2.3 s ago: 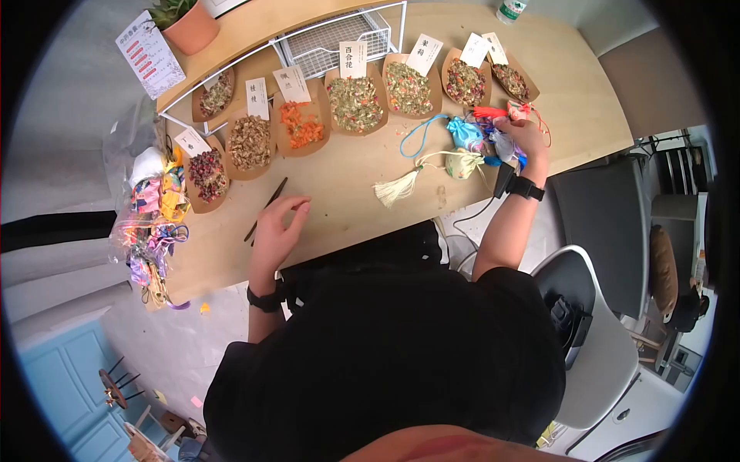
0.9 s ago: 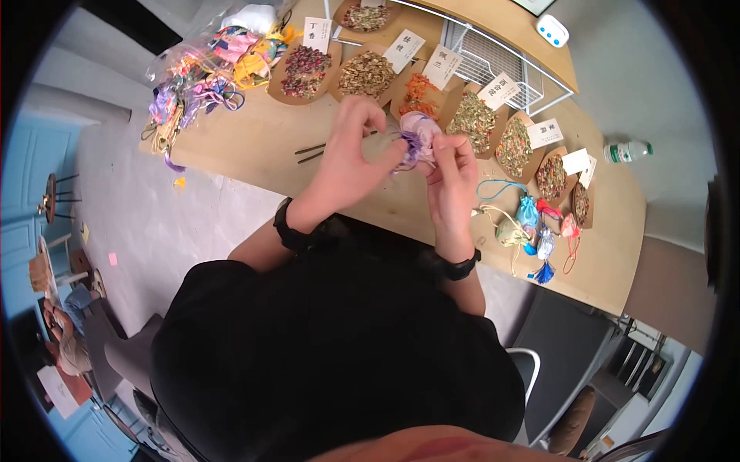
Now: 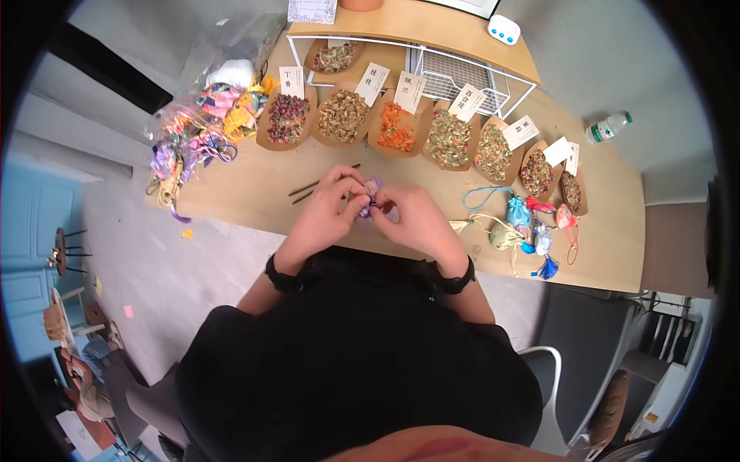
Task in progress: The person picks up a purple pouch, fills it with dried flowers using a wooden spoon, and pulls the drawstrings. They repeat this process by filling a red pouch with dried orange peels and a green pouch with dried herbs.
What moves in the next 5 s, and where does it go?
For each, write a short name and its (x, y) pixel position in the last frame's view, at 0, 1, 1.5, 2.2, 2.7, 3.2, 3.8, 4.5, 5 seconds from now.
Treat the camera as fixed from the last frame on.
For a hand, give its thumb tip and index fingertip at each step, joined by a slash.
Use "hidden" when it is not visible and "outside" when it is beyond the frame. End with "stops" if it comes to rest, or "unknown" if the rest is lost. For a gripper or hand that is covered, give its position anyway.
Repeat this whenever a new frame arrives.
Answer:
purple floral drawstring pouch: (370, 199) (373, 201) (378, 196) (299, 129) (260, 105) (256, 110) (262, 110) (264, 124) (261, 122)
left hand: (365, 201)/(361, 198) (361, 197)/(352, 196) (355, 201)/(347, 201) (279, 136)/(298, 130) (243, 100)/(247, 107) (239, 106)/(245, 112) (246, 108)/(245, 110) (247, 119)/(244, 123) (240, 121)/(245, 122)
right hand: (378, 211)/(384, 208) (386, 199)/(394, 196) (397, 187)/(402, 183) (316, 115)/(316, 109) (264, 108)/(259, 104) (259, 114)/(255, 114) (267, 109)/(262, 109) (346, 122)/(345, 122) (314, 96)/(317, 93)

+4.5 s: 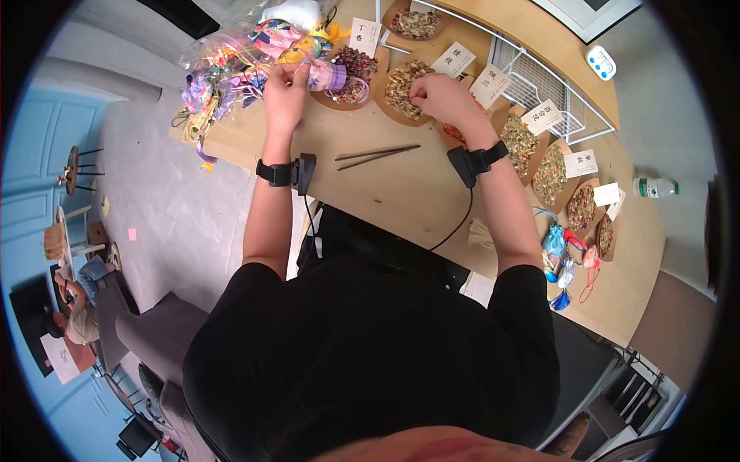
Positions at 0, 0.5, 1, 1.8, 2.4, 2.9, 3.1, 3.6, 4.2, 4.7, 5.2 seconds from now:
purple floral drawstring pouch: (325, 76) (323, 74) (317, 61) (327, 54) (335, 50) (335, 51) (329, 50) (324, 49) (310, 52) (325, 60) (330, 56)
left hand: (307, 66)/(301, 69) (299, 68)/(303, 69) (294, 63)/(300, 62) (307, 48)/(313, 65) (314, 46)/(322, 63) (311, 44)/(318, 62) (304, 43)/(314, 60) (302, 40)/(311, 58) (284, 42)/(296, 60) (305, 45)/(316, 61) (309, 44)/(316, 50)
right hand: (418, 98)/(416, 97) (391, 61)/(395, 58) (321, 61)/(319, 64) (320, 61)/(314, 58) (327, 57)/(319, 56) (329, 54)/(320, 53) (326, 54)/(319, 52) (326, 54)/(317, 52) (334, 49)/(325, 54) (324, 55)/(317, 50) (325, 51)/(317, 56)

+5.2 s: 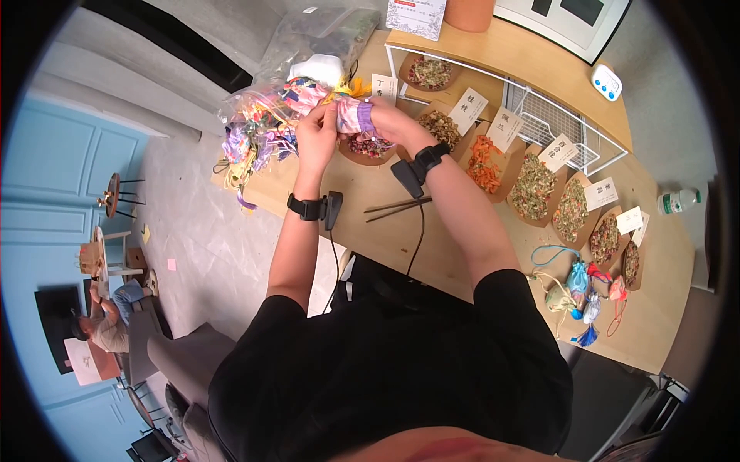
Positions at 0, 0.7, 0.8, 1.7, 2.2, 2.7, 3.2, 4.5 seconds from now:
purple floral drawstring pouch: (353, 115) (345, 110) (344, 109) (349, 112) (348, 112) (339, 111) (339, 109) (345, 109)
left hand: (332, 105)/(340, 110) (329, 99)/(334, 103) (326, 100)/(332, 104) (331, 113)/(334, 112) (329, 111)/(333, 114) (320, 109)/(324, 110) stops

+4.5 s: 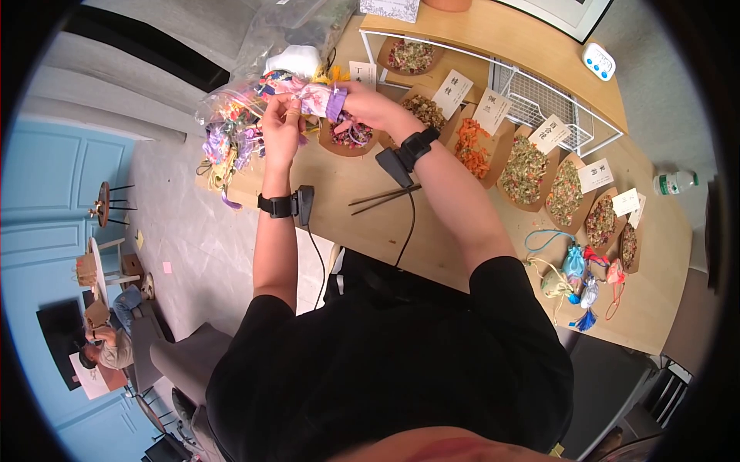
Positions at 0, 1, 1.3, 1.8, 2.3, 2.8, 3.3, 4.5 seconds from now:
left hand: (298, 101)/(298, 101) (305, 100)/(309, 96) (305, 103)/(311, 101) (306, 104)/(312, 104) (313, 109)/(316, 111) (299, 102)/(312, 100) (305, 104)/(317, 100) (296, 85)/(317, 83)
right hand: (325, 105)/(317, 100) (320, 98)/(314, 104) (324, 95)/(319, 104) (326, 91)/(316, 99) (330, 88)/(315, 95) (324, 98)/(331, 90) (328, 111)/(327, 108) (313, 107)/(310, 110)

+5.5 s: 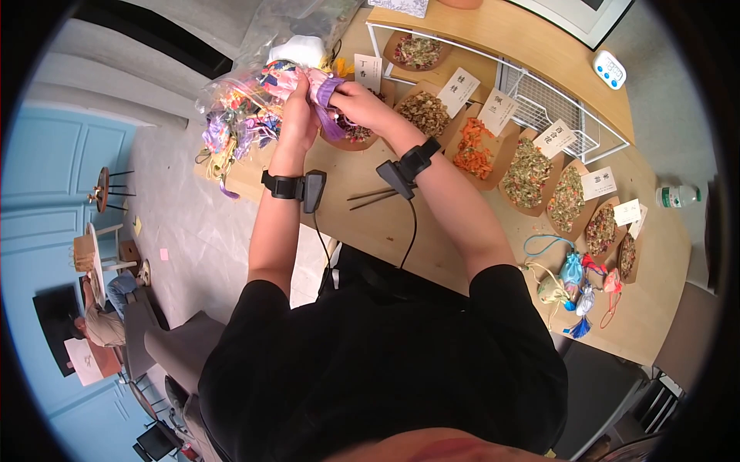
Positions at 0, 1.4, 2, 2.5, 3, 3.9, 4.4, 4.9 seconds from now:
purple floral drawstring pouch: (323, 90) (322, 85) (311, 82) (329, 91) (326, 89) (312, 92) (286, 102) (304, 128)
left hand: (301, 74)/(326, 74) (294, 64)/(309, 83) (282, 63)/(296, 81) (301, 67)/(322, 85) (301, 71)/(315, 77) (280, 76)/(298, 89) (258, 91)/(280, 81) (289, 106)/(308, 100)
right hand: (320, 93)/(319, 106) (328, 107)/(321, 104) (333, 91)/(335, 89) (332, 89)/(327, 70) (333, 89)/(328, 71) (335, 90)/(330, 81) (341, 98)/(348, 84) (324, 129)/(338, 118)

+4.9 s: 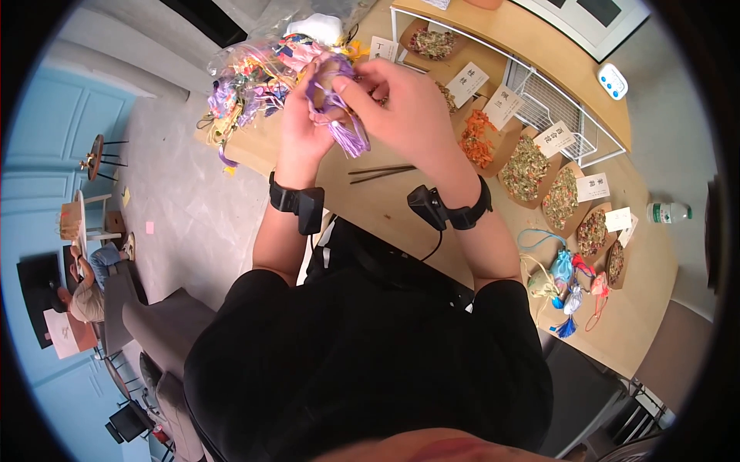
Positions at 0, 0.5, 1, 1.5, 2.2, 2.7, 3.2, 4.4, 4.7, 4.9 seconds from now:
purple floral drawstring pouch: (328, 83) (313, 136) (302, 136) stops
turquoise satin drawstring pouch: (562, 266) (562, 266) (562, 266) (562, 266) (562, 266) (562, 266) (562, 266) (570, 267) (580, 259) (540, 244)
left hand: (310, 68)/(331, 64) (295, 140)/(306, 132) (301, 150)/(293, 143) (309, 141)/(304, 141) (371, 164)/(375, 163) (408, 203)/(402, 212) unknown
right hand: (348, 86)/(360, 81) (429, 138)/(427, 137) (527, 220)/(520, 217) (617, 312)/(617, 306) (582, 290)/(588, 286) (602, 291)/(605, 295) (597, 284)/(598, 289) (574, 261)/(582, 259) (586, 266)/(596, 258) (555, 257)/(569, 242)

